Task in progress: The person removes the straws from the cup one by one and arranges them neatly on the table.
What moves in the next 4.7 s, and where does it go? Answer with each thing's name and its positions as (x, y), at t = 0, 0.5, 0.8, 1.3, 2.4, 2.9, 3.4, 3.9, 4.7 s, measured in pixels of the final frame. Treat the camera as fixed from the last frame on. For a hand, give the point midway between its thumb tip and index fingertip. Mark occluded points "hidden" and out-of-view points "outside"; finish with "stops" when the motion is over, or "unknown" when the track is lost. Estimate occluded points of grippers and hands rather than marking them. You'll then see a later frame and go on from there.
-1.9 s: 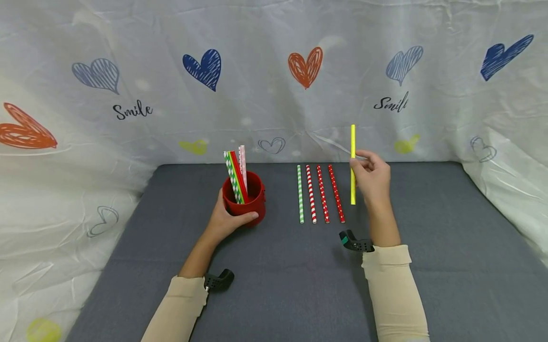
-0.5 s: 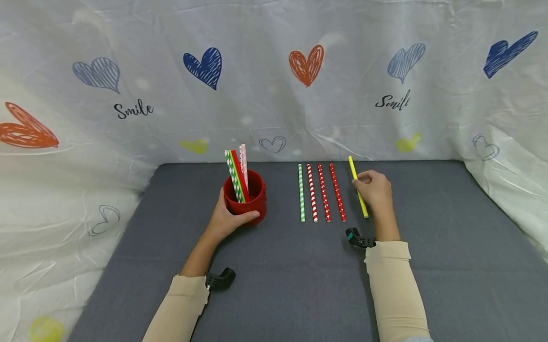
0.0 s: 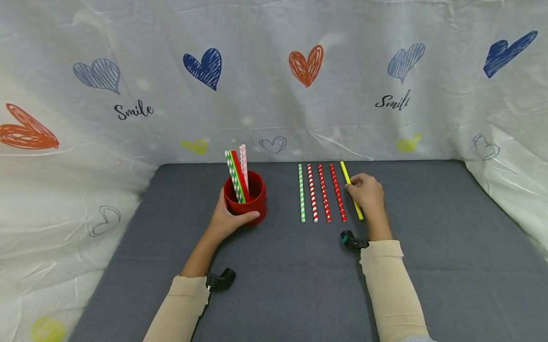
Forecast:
right hand: (349, 183) (348, 184) (349, 184) (349, 184) (341, 173) (300, 175) (254, 173) (242, 173) (239, 174)

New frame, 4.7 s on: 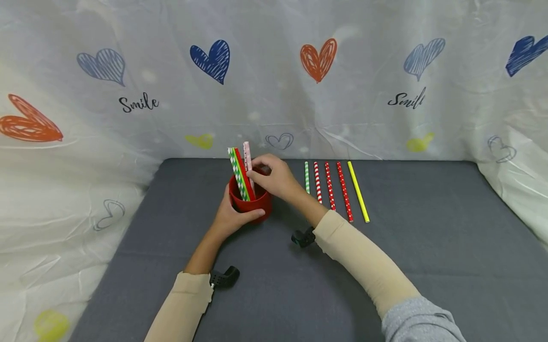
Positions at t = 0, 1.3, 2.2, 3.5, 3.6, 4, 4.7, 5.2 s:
pink patterned straw: (250, 169) (243, 184) (246, 165) (268, 150) (270, 153) (283, 162) (310, 171) (329, 175)
right hand: (245, 172) (245, 194) (243, 171) (263, 155) (265, 157) (277, 157) (306, 159) (325, 161)

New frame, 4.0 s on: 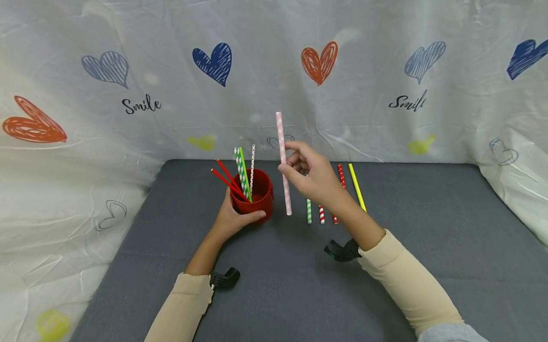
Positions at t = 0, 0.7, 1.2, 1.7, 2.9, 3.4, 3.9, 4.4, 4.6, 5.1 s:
pink patterned straw: (283, 163) (311, 173) (330, 177) (347, 179) (368, 192) (370, 194) (372, 196) (372, 196) stops
right hand: (278, 159) (307, 161) (325, 163) (342, 167) (363, 182) (365, 186) (365, 186) stops

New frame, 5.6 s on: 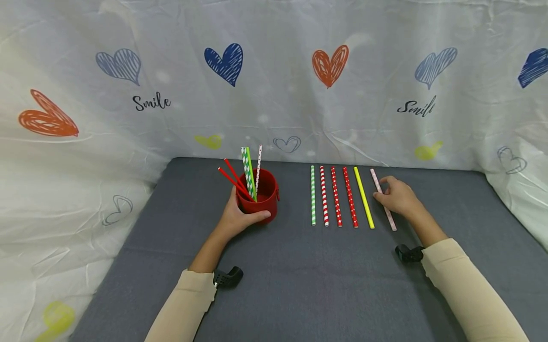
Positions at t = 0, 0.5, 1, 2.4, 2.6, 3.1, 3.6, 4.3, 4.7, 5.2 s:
white straw with small red pattern: (258, 171) (258, 171) (258, 171) (261, 168) (259, 169) (256, 171) (253, 172) (264, 155) (279, 142) (286, 153)
right hand: (377, 188) (370, 182) (332, 173) (256, 170) (250, 177) (249, 183) (252, 181) (259, 159) (273, 146) (281, 148)

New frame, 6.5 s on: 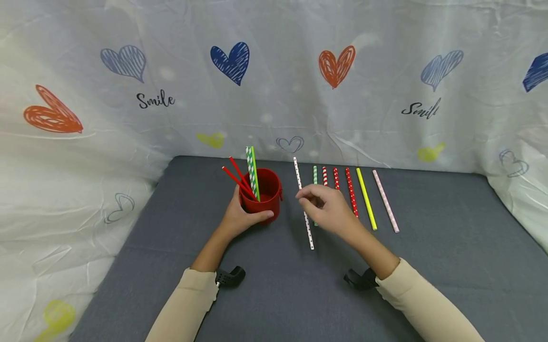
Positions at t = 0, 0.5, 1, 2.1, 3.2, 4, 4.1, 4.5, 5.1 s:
white straw with small red pattern: (303, 203) (307, 235) hidden (316, 275) stops
right hand: (296, 201) (300, 231) unknown

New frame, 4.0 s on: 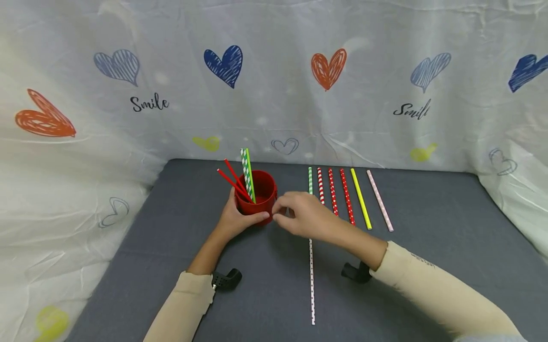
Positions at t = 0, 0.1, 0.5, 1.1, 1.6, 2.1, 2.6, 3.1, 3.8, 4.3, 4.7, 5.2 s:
right hand: (272, 218) (268, 207) (250, 185) (243, 182) (245, 187) (242, 189) (243, 190) (250, 194) (251, 195) (251, 191) (253, 186) (254, 184)

